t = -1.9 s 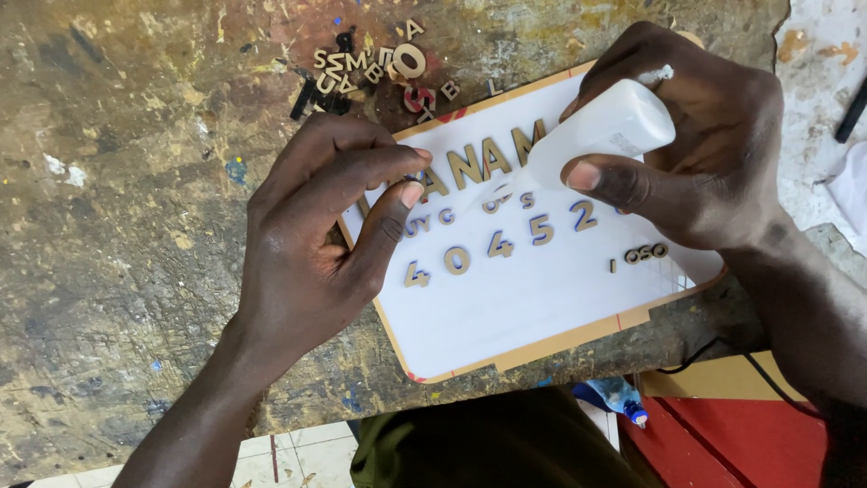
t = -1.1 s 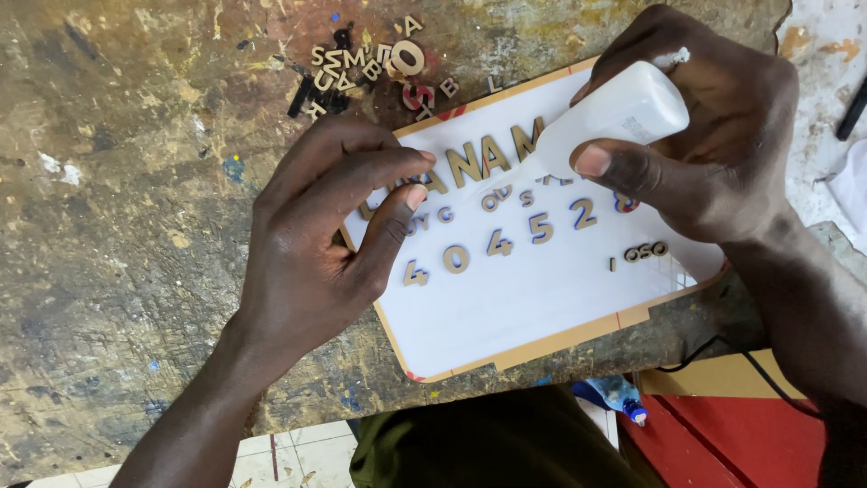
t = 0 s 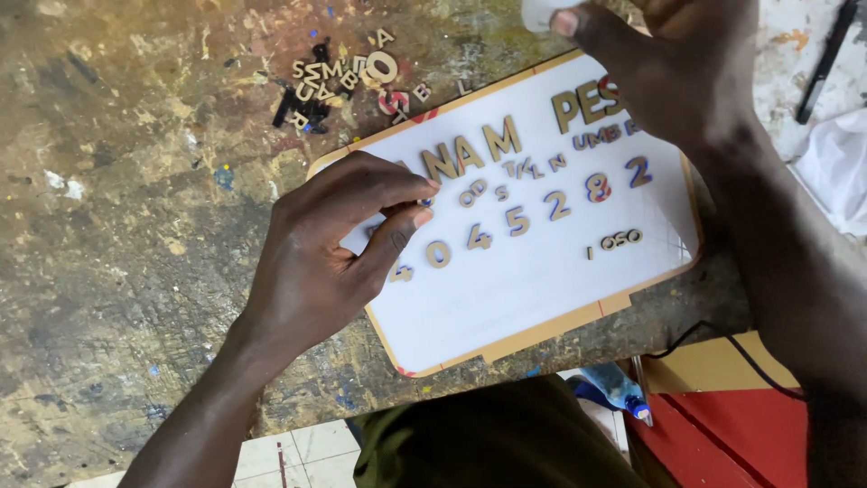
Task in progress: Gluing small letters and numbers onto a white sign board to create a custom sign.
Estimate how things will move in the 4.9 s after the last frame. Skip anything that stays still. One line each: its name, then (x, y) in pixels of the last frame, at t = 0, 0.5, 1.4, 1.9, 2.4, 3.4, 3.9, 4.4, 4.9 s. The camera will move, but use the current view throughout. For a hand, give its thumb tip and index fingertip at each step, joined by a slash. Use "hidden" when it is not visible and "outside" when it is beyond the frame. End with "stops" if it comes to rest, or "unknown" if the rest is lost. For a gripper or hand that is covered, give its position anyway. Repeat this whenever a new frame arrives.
white plastic glue bottle: (589, 15) outside stops
small wooden letter O with blue edge: (424, 202) (425, 205) (449, 208) (439, 206) stops
left hand: (424, 210)/(432, 190) (424, 214)/(409, 195) (431, 218)/(420, 195) (402, 187)/(400, 191) stops

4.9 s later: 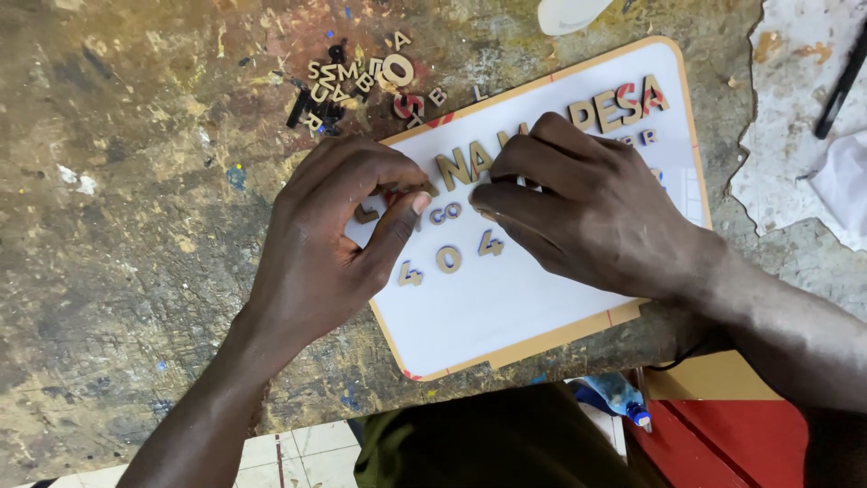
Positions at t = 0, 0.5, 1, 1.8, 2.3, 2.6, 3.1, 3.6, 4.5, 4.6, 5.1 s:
small wooden letter O with blue edge: (479, 212) (481, 222) (477, 237) (466, 223) (476, 231) (477, 233) (477, 243) stops
left hand: (422, 192)/(418, 193) (465, 246)/(463, 232) (452, 242)/(464, 237) (456, 233)/(450, 203) (458, 243)/(465, 224) (468, 246)/(471, 232) (470, 251)/(472, 248) (467, 253)/(471, 254) (465, 252)/(471, 243) (466, 256)/(471, 248) (466, 258)/(471, 251)
right hand: (480, 197)/(486, 194) (490, 231)/(489, 213) (487, 249)/(483, 234) (489, 236)/(474, 215) (484, 234)/(483, 222) (489, 237)/(482, 220) (490, 245)/(484, 228) (485, 241)/(484, 230) (487, 244)/(487, 231) stops

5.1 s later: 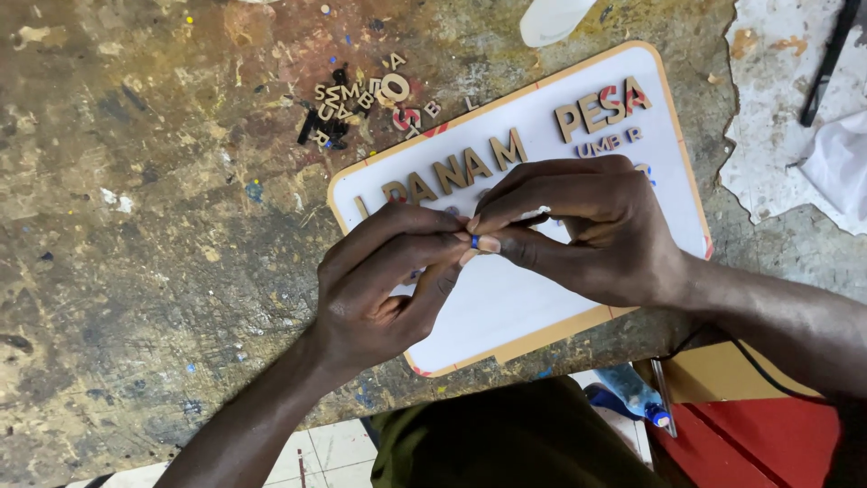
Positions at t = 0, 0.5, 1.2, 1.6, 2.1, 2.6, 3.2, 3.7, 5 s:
small wooden letter O with blue edge: (474, 241) (477, 238) (478, 229) (479, 152) (466, 159) (498, 190) (507, 213) (509, 221) (509, 222)
left hand: (460, 254)/(464, 247) (465, 250)/(467, 242) (465, 237)/(467, 226) (474, 155)/(474, 143) (465, 172)/(463, 165) (489, 201)/(493, 199) (493, 220)/(503, 222) (493, 232)/(504, 237) (491, 229)/(503, 236)
right hand: (482, 243)/(477, 229) (485, 242)/(480, 227) (490, 228)/(477, 219) (488, 154)/(482, 136) (468, 166)/(461, 156) (503, 193)/(493, 185) (514, 209)/(502, 199) (516, 215)/(506, 206) (521, 209)/(507, 204)

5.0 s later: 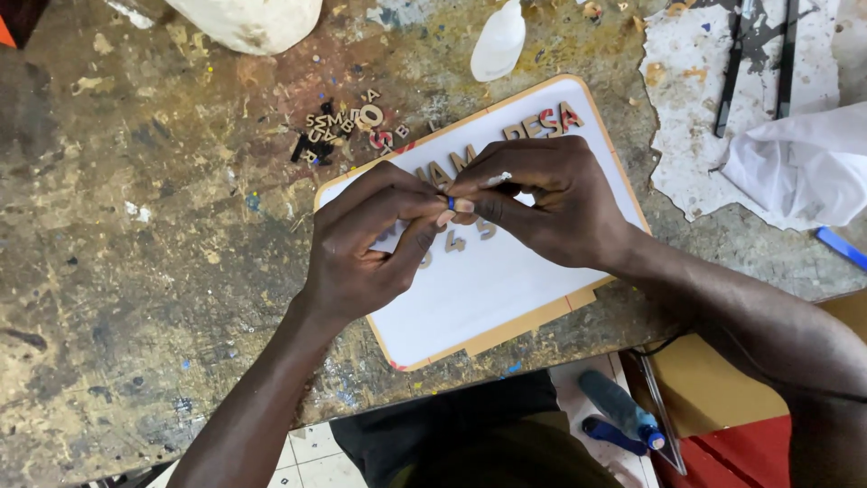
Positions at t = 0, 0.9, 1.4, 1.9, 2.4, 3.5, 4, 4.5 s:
right hand: (461, 194)/(449, 190) (461, 197)/(449, 195) (461, 203)/(450, 201) (457, 214)/(453, 205) (457, 207)/(445, 188) (457, 208)/(451, 201) (466, 199)/(451, 199) (463, 199)/(460, 189)

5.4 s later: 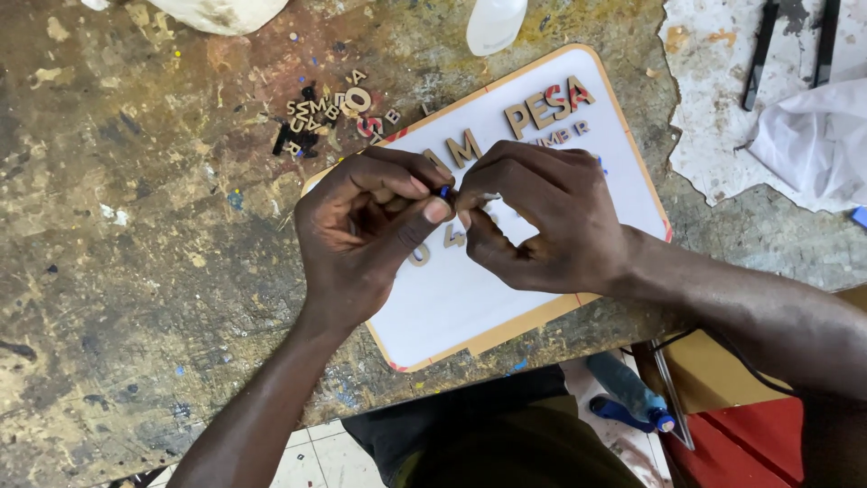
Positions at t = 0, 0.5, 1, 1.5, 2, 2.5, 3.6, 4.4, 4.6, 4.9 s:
white plastic glue bottle: (496, 22) (496, 22) (496, 22) (499, 28) (526, 22) (501, 84) (501, 91) (502, 94) (500, 100) (493, 101)
small wooden letter O with blue edge: (444, 192) (447, 196) (430, 184) (453, 193) (394, 149) (375, 145) (390, 157) stops
left hand: (438, 209)/(417, 196) (441, 212)/(443, 182) (434, 199)/(424, 177) (453, 204)/(458, 190) (396, 162)/(395, 141) (374, 153)/(374, 136) (391, 164)/(390, 156) stops
right hand: (485, 211)/(463, 211) (505, 171)/(505, 171) (564, 2)/outside (500, 31)/(509, 4) (539, 33)/outside (503, 85)/(523, 86) (491, 96)/(517, 93) (486, 103)/(517, 99) (483, 105)/(511, 104) (476, 109)/(504, 109)

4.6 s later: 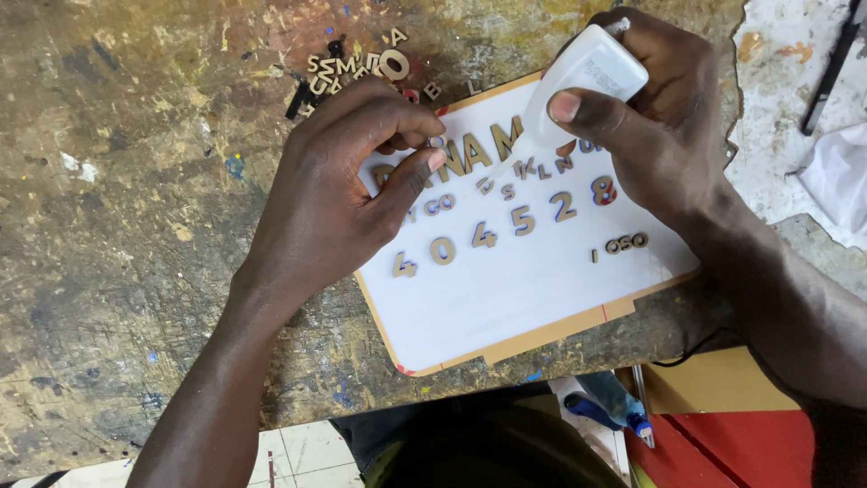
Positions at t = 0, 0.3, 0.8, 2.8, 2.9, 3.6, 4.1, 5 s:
white plastic glue bottle: (580, 92) (576, 94) (582, 82) outside stops
small wooden letter O with blue edge: (436, 142) (437, 142) (438, 143) (451, 160) (451, 160) (469, 188) (462, 195) (457, 197)
left hand: (437, 150)/(434, 142) (437, 151)/(437, 142) (436, 149)/(434, 144) (446, 173)/(448, 142) (446, 173)/(448, 139) (466, 205)/(469, 146) (433, 172)/(433, 172) (431, 169)/(422, 174)

